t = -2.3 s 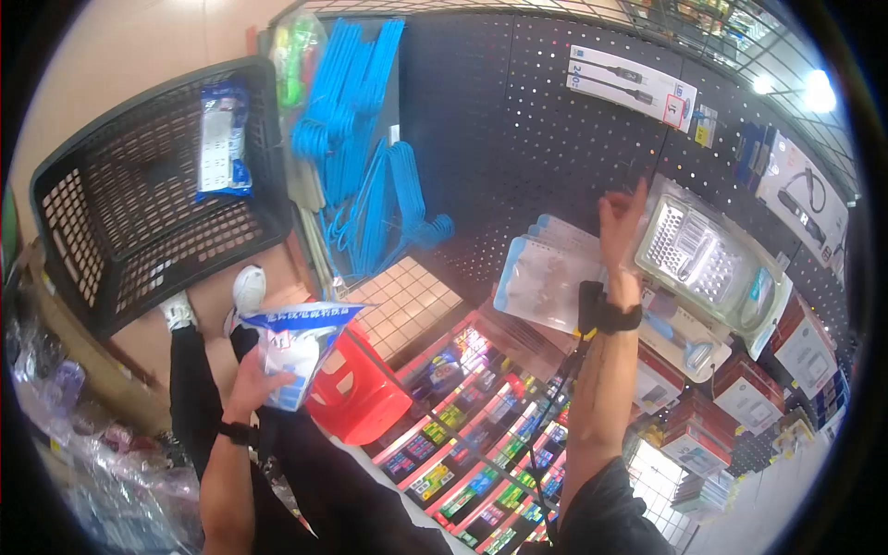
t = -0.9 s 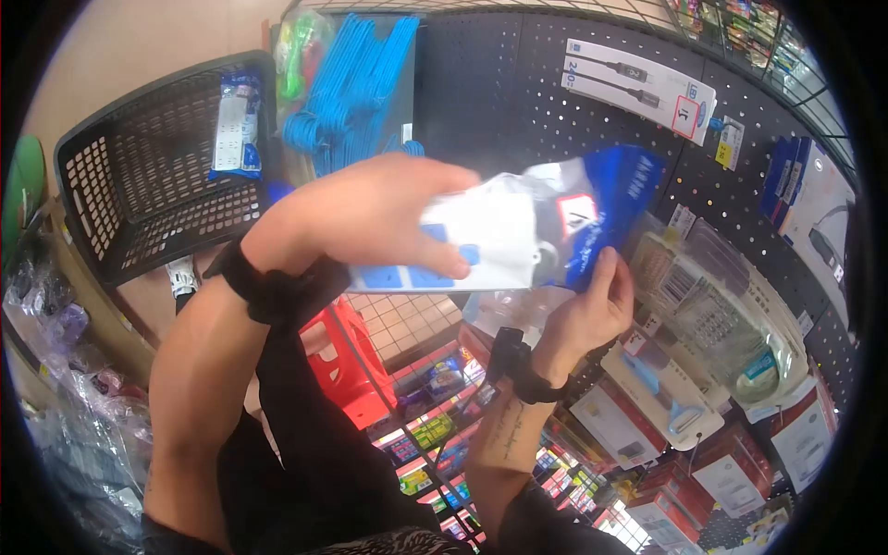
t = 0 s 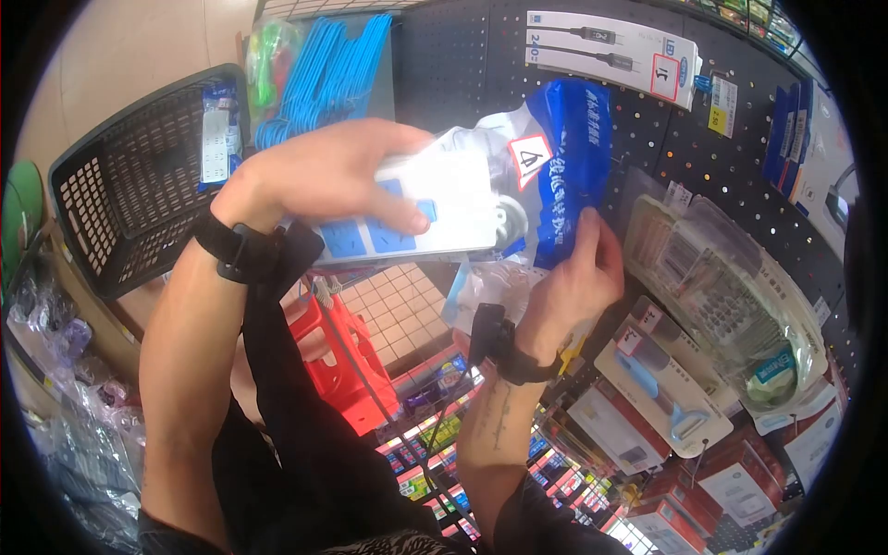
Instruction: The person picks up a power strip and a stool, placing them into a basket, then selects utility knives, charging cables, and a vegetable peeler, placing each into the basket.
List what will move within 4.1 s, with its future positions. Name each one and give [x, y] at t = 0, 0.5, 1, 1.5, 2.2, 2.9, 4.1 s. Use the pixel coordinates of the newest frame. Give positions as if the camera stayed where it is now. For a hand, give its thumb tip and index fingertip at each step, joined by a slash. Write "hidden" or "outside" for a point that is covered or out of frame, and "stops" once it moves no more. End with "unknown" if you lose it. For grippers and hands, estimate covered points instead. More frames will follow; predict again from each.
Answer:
white power strip in blue bag: [465, 194] [466, 179] [468, 194] [469, 176] [536, 113] [521, 108] [521, 108]
white power strip in blue bag: [218, 135] [218, 135] [218, 135] [218, 135] [218, 135] [223, 134] [387, 251]
left hand: [418, 235]/[439, 185] [428, 211]/[441, 158] [397, 243]/[425, 176] [417, 218]/[438, 156] [346, 179]/[346, 154] [229, 158]/[198, 147] [290, 325]/[295, 272]
right hand: [593, 213]/[587, 211] [589, 202]/[580, 199] [594, 222]/[577, 215] [597, 197]/[577, 195] [611, 191]/[614, 184] [484, 276]/[512, 255] [514, 245]/[511, 234]

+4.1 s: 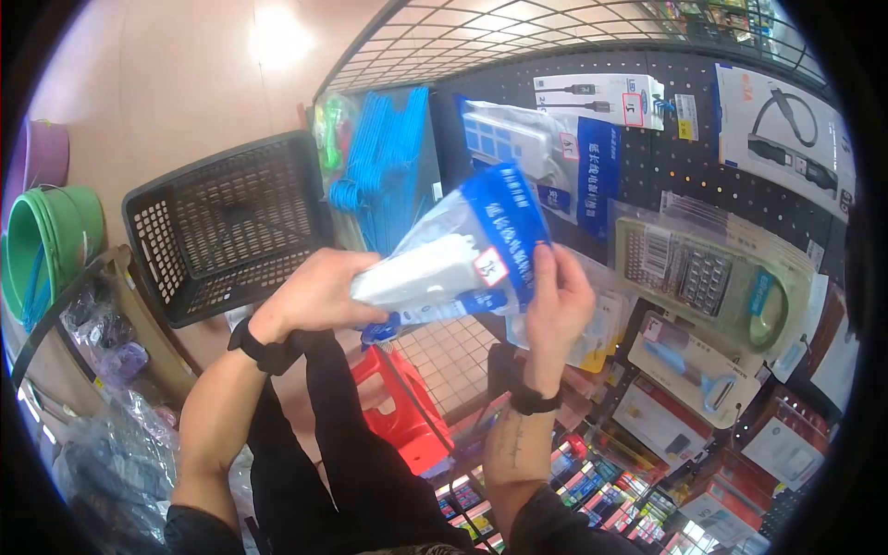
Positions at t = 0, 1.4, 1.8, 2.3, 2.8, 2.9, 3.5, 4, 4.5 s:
white power strip in blue bag: [455, 264] [548, 168] [535, 170] [535, 170] hidden hidden hidden hidden hidden
left hand: [383, 319]/[387, 281] [440, 252]/[433, 212] [382, 417]/[379, 386] unknown
right hand: [543, 248]/[541, 243] [610, 206]/[608, 206] [515, 260]/[567, 251] outside/[327, 554] outside outside outside outside outside

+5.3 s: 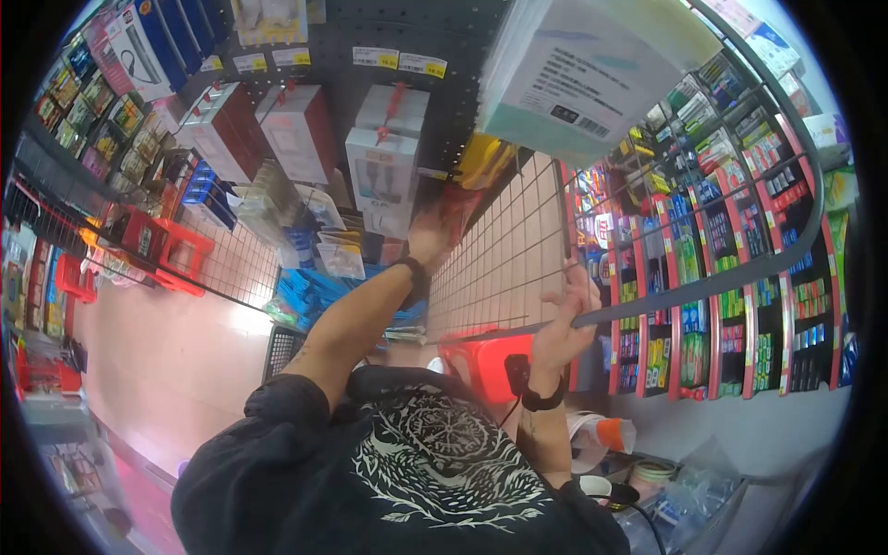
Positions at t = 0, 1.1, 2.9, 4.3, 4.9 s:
red plastic stool: [493, 366] [493, 366] [493, 366] [493, 367] [457, 413]
left hand: [458, 213]/[443, 201] [423, 265]/[424, 254] [394, 412]/[389, 412] [466, 496]/[463, 498] [414, 449]/[413, 445]
right hand: [573, 293]/[568, 285] [586, 352]/[599, 340] [613, 367]/[610, 366] [523, 360]/[525, 340] [503, 397]/[493, 384]

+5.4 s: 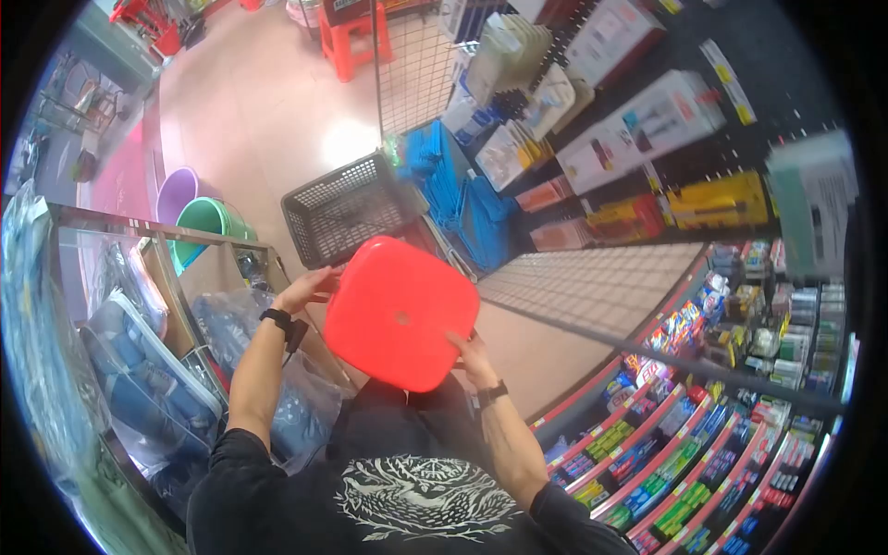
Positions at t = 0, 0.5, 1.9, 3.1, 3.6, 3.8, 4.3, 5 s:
red plastic stool: [401, 314] [408, 265] [335, 174] [347, 166] stops
black plastic shopping basket: [347, 210] [347, 210] [279, 100] [327, 151] stops
red and yellow utility knife pack: hidden hidden hidden hidden [615, 222] [620, 225] [598, 245] [584, 247]
left hand: [329, 268]/[340, 275] [331, 253]/[334, 268] [236, 164]/[240, 161] [360, 200]/[372, 215] [612, 237]/[619, 224] [635, 219]/[644, 204] [629, 219]/[627, 214] [618, 234]/[623, 220]
right hand: [448, 334]/[456, 322] [472, 319]/[477, 312] [351, 194]/[363, 195] [451, 255]/[464, 238] [664, 419]/[688, 420] [645, 356]/[676, 364] [595, 369]/[619, 380] [570, 377]/[575, 369]

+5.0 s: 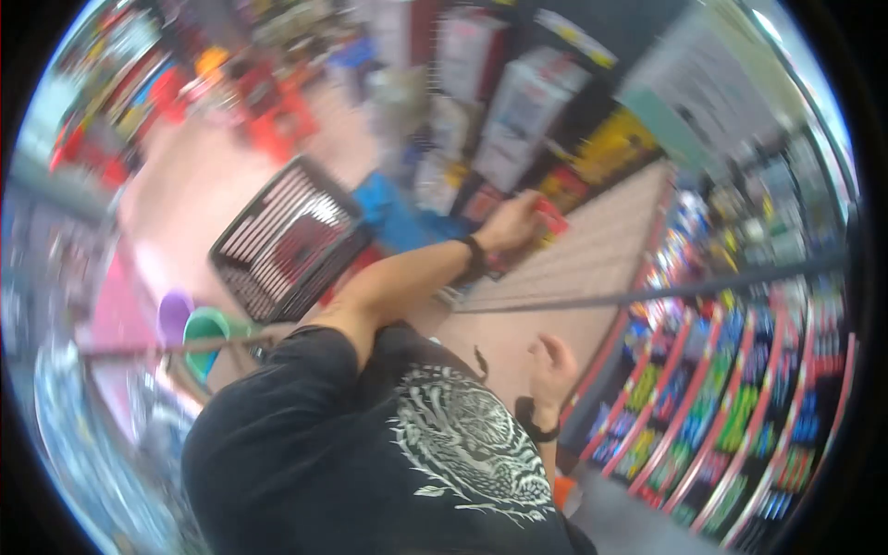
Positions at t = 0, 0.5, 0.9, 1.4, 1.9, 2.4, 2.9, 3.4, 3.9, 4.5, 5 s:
red and yellow utility knife pack: [531, 233] [302, 209] [316, 235] [333, 238] [332, 225] [327, 224] [327, 224] [327, 224] [327, 224] hidden hidden
red and yellow utility knife pack: hidden hidden hidden hidden [559, 201] [547, 221] [556, 227] [552, 234] [408, 224] [330, 240] [332, 223]
left hand: [538, 215]/[539, 201] [262, 187]/[258, 181] [291, 213]/[299, 206] [319, 216]/[321, 220] [327, 201]/[334, 200] [392, 221]/[398, 220] [461, 225]/[468, 225] [442, 236]/[448, 235] [377, 183]/[387, 181] [316, 219]/[317, 220] [327, 191]/[331, 194]
right hand: [539, 346]/[540, 338] [479, 331]/[478, 320] [412, 264]/[412, 256] [499, 243]/[516, 239] [541, 182]/[572, 196] [538, 198]/[569, 209] [540, 207]/[576, 224] [535, 210]/[575, 226] [401, 227]/[432, 188] [448, 241]/[456, 236] [549, 182]/[568, 189]

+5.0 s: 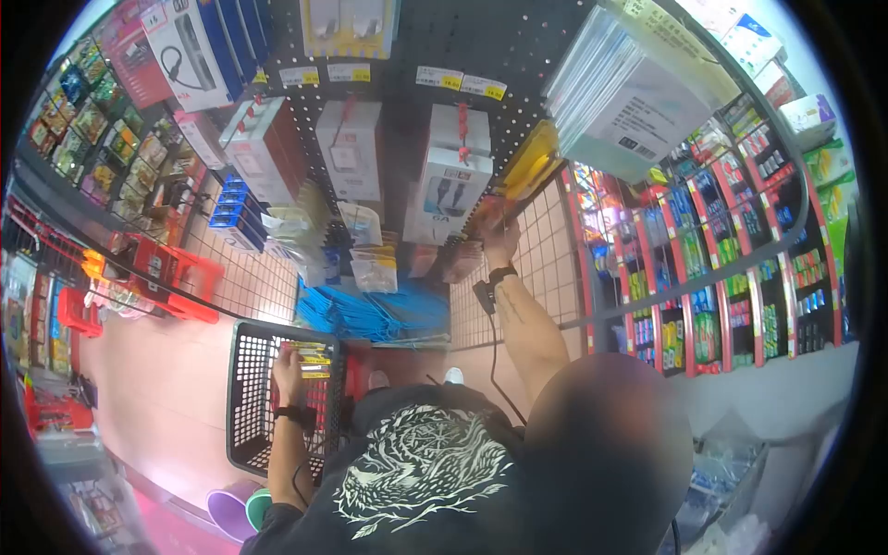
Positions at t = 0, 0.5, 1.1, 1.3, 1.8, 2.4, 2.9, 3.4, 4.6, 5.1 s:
red and yellow utility knife pack: [491, 214] [488, 235] [489, 273] [439, 306] [288, 386] [306, 364] hidden hidden [305, 373] [305, 373]
white boxed charging cable: hidden hidden hidden hidden hidden [419, 223] [428, 241] [438, 260] [276, 392] [308, 397]
left hand: [294, 352]/[298, 351] [343, 352]/[346, 352] [397, 325]/[397, 322] [412, 335]/[409, 315] [283, 383]/[282, 378] [288, 351]/[287, 351] [392, 275]/[390, 259] [420, 247]/[404, 223] [258, 396]/[255, 401] [294, 402]/[290, 400]
right hand: [482, 221]/[499, 215] [490, 235]/[505, 236] [489, 276]/[507, 270] [434, 313]/[450, 291] [398, 360]/[398, 345] [434, 311]/[441, 294] [447, 225]/[459, 212] [456, 247]/[464, 233] [410, 353]/[406, 341] [397, 355]/[394, 343]

